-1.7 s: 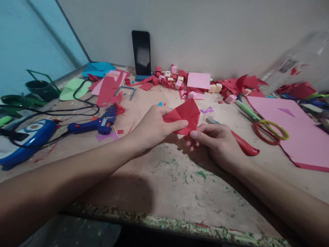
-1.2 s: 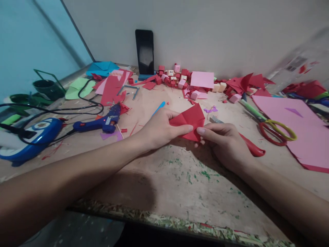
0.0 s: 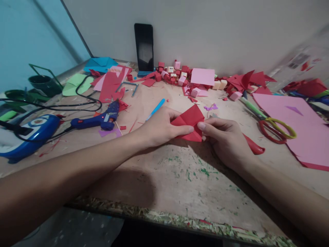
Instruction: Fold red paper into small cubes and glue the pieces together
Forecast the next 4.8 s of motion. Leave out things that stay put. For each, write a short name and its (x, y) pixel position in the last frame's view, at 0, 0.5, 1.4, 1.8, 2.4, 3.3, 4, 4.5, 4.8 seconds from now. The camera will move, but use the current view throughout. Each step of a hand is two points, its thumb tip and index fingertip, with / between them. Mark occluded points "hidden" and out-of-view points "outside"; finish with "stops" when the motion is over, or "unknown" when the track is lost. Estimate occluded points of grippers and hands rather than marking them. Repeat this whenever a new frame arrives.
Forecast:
folded red paper: (191, 122) (189, 121) (193, 112) (194, 112) (193, 115) (192, 119) (187, 138) (191, 136) (187, 144)
left hand: (196, 131)/(185, 138) (194, 128)/(183, 136) (193, 128)/(191, 132) (191, 126)/(187, 134) (193, 133)/(192, 133) (193, 121)/(193, 124) (190, 122)/(188, 123) (192, 123)/(190, 129) (191, 133)/(188, 139)
right hand: (195, 123)/(198, 131) (196, 122)/(197, 135) (195, 123)/(194, 134) (195, 122)/(196, 134) (197, 122)/(198, 130) (192, 127)/(197, 137) (191, 133)/(196, 141) (193, 129)/(193, 135) (189, 132)/(192, 138)

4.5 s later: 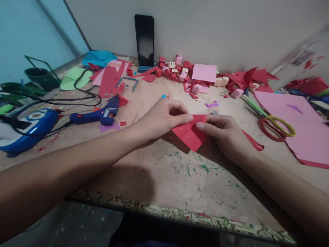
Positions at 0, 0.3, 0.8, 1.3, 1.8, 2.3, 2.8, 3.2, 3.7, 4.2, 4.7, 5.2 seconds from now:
folded red paper: (191, 132) (188, 140) (185, 141) (184, 131) (183, 125) (181, 124) (184, 126) (186, 125) (188, 123) (189, 128) stops
left hand: (193, 119)/(191, 125) (191, 129)/(189, 135) (193, 125)/(193, 132) (188, 114)/(187, 119) (188, 112)/(186, 118) (188, 114)/(188, 119) (192, 118)/(193, 122) (193, 126)/(195, 123) (196, 121)/(196, 122) (195, 119)/(193, 126) (196, 120)/(192, 128) (195, 124)/(196, 129)
right hand: (193, 125)/(194, 131) (189, 128)/(192, 134) (190, 130)/(190, 137) (193, 125)/(198, 135) (197, 127)/(195, 119) (191, 133)/(193, 134) (189, 132)/(194, 111) (189, 133)/(193, 113) (191, 127)/(195, 133) (190, 130)/(191, 136) (189, 130)/(192, 136) (191, 129)/(195, 135)

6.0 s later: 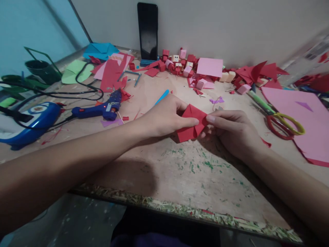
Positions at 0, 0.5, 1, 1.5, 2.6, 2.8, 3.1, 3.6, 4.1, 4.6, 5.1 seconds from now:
folded red paper: (192, 123) (195, 122) (195, 117) (195, 116) (198, 123) (199, 123) (205, 116) (210, 117) (211, 114) (209, 111) (197, 122)
left hand: (198, 124)/(196, 131) (201, 120)/(202, 128) (201, 115)/(200, 122) (200, 113)/(198, 119) (202, 112)/(198, 120) (201, 114)/(196, 122) (194, 111)/(204, 101) (195, 124)/(204, 128) (204, 125)/(204, 128) (201, 120)/(196, 123) (203, 120)/(197, 128)
right hand: (202, 118)/(203, 123) (200, 120)/(204, 130) (199, 122)/(201, 129) (197, 124)/(200, 131) (199, 119)/(200, 127) (200, 119)/(197, 123) (205, 111)/(206, 119) (204, 112)/(201, 118) (202, 115)/(202, 123) (197, 127)/(200, 126) (193, 134)/(195, 134)

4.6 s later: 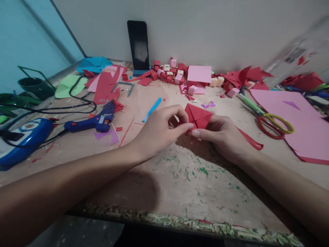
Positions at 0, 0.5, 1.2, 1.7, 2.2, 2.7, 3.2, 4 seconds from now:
folded red paper: (198, 118) (189, 129) (190, 119) (192, 120) (192, 121) (192, 121) (190, 123) (189, 119)
left hand: (192, 127)/(188, 130) (194, 127)/(188, 135) (193, 117)/(190, 123) (193, 121)/(190, 128) (198, 125)/(194, 131) (192, 126)/(190, 132) (193, 125)/(191, 131) (192, 120)/(190, 129)
right hand: (188, 135)/(192, 133) (185, 141)/(187, 141) (192, 127)/(196, 134) (190, 128)/(197, 135) (190, 127)/(197, 134) (190, 128)/(196, 133) (191, 127)/(196, 134) (191, 132)/(193, 140)

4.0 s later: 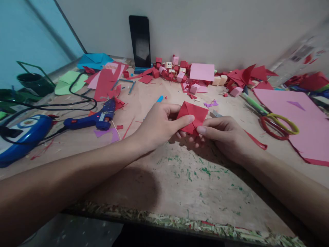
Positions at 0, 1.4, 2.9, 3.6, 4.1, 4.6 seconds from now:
folded red paper: (192, 118) (194, 121) (194, 128) (194, 125) (192, 126) (195, 125)
left hand: (195, 119)/(192, 128) (195, 120)/(192, 127) (184, 125)/(194, 126) (194, 121)/(191, 128) (192, 119)/(188, 129) (194, 120)/(191, 128)
right hand: (193, 131)/(196, 139) (194, 124)/(197, 127) (207, 118)/(193, 120) (194, 122)/(192, 121) (194, 121)/(191, 127) (192, 126)/(191, 134)

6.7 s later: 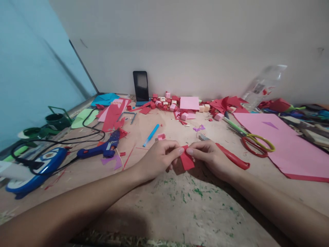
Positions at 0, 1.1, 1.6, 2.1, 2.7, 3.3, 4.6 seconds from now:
folded red paper: (186, 158) (183, 149) (183, 148) (184, 147) (184, 148) (182, 150) (185, 151)
left hand: (186, 150)/(178, 162) (184, 150)/(180, 161) (178, 148)/(179, 146) (179, 147)/(179, 144) (179, 146)/(182, 144) (179, 149)/(178, 146) (182, 146)/(183, 152)
right hand: (184, 151)/(185, 159) (182, 149)/(180, 145) (183, 151)/(181, 149) (185, 147)/(180, 143) (186, 146)/(181, 144) (185, 148)/(180, 141) (181, 151)/(181, 156)

